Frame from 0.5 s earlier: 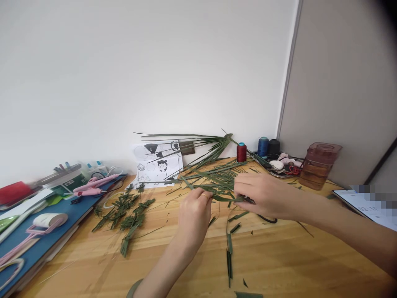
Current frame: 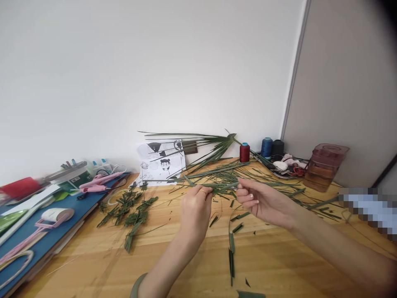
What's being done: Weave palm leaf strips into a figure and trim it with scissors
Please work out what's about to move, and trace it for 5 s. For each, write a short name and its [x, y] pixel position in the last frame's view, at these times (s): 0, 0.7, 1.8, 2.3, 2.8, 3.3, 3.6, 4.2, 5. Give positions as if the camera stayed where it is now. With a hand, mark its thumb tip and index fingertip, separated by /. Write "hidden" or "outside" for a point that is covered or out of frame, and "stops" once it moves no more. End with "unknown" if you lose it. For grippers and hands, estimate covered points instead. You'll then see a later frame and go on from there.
long green palm leaf strip: [222, 187] [224, 185] [226, 185] [220, 185] [227, 194] [227, 195] [230, 198] [235, 206] [237, 208]
left hand: [211, 191]/[214, 190] [217, 193]/[220, 195] [225, 194]/[222, 187] [219, 192]/[218, 186] [226, 195]/[223, 186] [224, 192]/[223, 195] [226, 193]/[226, 198] [235, 202]/[230, 201] [247, 213]/[246, 205]
right hand: [239, 181]/[243, 187] [241, 179]/[243, 178] [236, 187]/[228, 177] [235, 201]/[236, 216] [237, 201]/[228, 206] [235, 195]/[239, 208] [238, 200]/[245, 215] [239, 205]/[246, 220] [242, 206]/[249, 221]

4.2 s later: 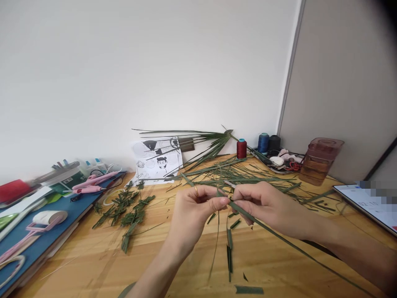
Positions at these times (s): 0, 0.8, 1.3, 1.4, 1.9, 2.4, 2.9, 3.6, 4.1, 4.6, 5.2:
long green palm leaf strip: [231, 203] [234, 204] [235, 200] [232, 198] [229, 198] [231, 199] [228, 195] [225, 192] [224, 195] [225, 200] [220, 195]
left hand: [231, 199]/[226, 198] [244, 210]/[243, 202] [232, 197]/[232, 200] [229, 193]/[228, 195] [225, 190]/[227, 195] [226, 193]/[229, 195] [219, 189]/[219, 191] [216, 187]/[215, 188] stops
right hand: [235, 202]/[243, 217] [238, 203]/[246, 217] [241, 199]/[240, 205] [240, 197]/[234, 201] [234, 200]/[241, 211] [243, 203]/[235, 203] [255, 213]/[251, 212] [251, 206]/[234, 195] [247, 217]/[233, 217] [231, 200]/[219, 196] [224, 197]/[220, 191]

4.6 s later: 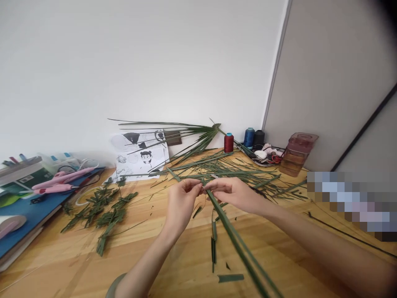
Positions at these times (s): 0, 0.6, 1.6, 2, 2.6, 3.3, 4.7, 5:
left hand: [202, 184]/[204, 183] [202, 183]/[201, 184] [207, 191]/[207, 191] [207, 193]/[209, 190] [207, 192]/[210, 191] [210, 194]/[212, 192] [215, 191]/[216, 190] [214, 192]/[217, 192]
right hand: [215, 193]/[204, 190] [209, 191]/[205, 184] [215, 194]/[207, 190] [218, 193]/[208, 191] [214, 192]/[209, 194] [212, 190]/[210, 191] [215, 176]/[217, 188] [213, 184]/[218, 192]

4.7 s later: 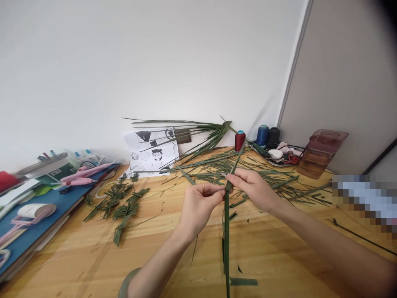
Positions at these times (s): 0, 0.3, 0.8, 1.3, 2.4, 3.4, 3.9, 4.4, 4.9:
long green palm leaf strip: [228, 190] [227, 192] [225, 195] [230, 195] [229, 199] [227, 201] [216, 182] [220, 184] [218, 186]
left hand: [228, 192]/[228, 190] [227, 192]/[229, 193] [232, 197]/[230, 192] [232, 198]/[231, 197] [229, 197]/[231, 196] [232, 194]/[229, 193] [215, 178]/[214, 181] [218, 182]/[218, 182] [217, 182]/[217, 183]
right hand: [227, 176]/[229, 188] [225, 184]/[230, 192] [226, 186]/[228, 191] [233, 182]/[233, 193] [241, 198]/[232, 199] [245, 201]/[228, 201] [245, 171]/[241, 180] [223, 188]/[222, 191] [226, 186]/[230, 198]

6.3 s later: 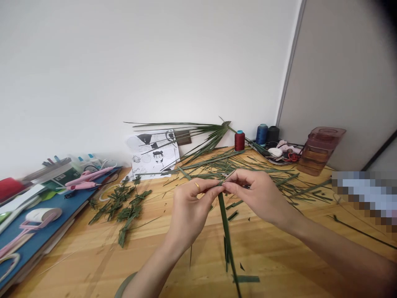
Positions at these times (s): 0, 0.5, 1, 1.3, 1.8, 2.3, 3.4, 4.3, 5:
long green palm leaf strip: [221, 189] [202, 175] [197, 175] [221, 192] [228, 204] [228, 204] [228, 201] [230, 207] [212, 181]
left hand: [223, 189]/[225, 185] [200, 172]/[201, 173] [193, 168]/[191, 170] [218, 181]/[215, 185] [227, 190]/[225, 197] [226, 194]/[224, 198] [226, 194]/[224, 197] [229, 200]/[229, 205] [209, 177]/[213, 179]
right hand: [226, 183]/[223, 188] [233, 185]/[233, 190] [241, 180]/[238, 180] [238, 164]/[236, 164] [244, 168]/[232, 152] [256, 168]/[239, 172] [238, 183]/[230, 186] [235, 190]/[223, 194] [215, 183]/[220, 191]

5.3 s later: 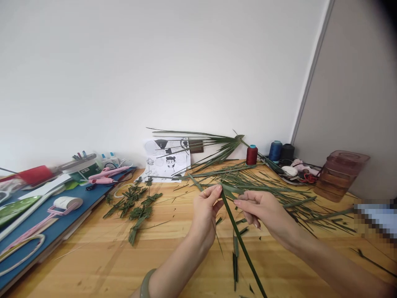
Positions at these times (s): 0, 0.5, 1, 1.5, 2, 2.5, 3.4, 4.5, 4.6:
long green palm leaf strip: [226, 192] [225, 189] [231, 189] [228, 192] [237, 198] [239, 203] [244, 209] [265, 234] [266, 233]
left hand: [223, 187]/[224, 187] [220, 183]/[220, 184] [229, 190]/[229, 190] [225, 187]/[225, 189] [242, 200]/[238, 191] [240, 199]/[236, 197] [245, 204]/[241, 203] unknown
right hand: [235, 199]/[240, 209] [254, 222]/[248, 220] [232, 192]/[233, 197] [232, 196]/[236, 202] [240, 196]/[242, 204] [245, 202]/[249, 212] [249, 208]/[257, 220] [269, 229]/[268, 237] [270, 229]/[270, 237]

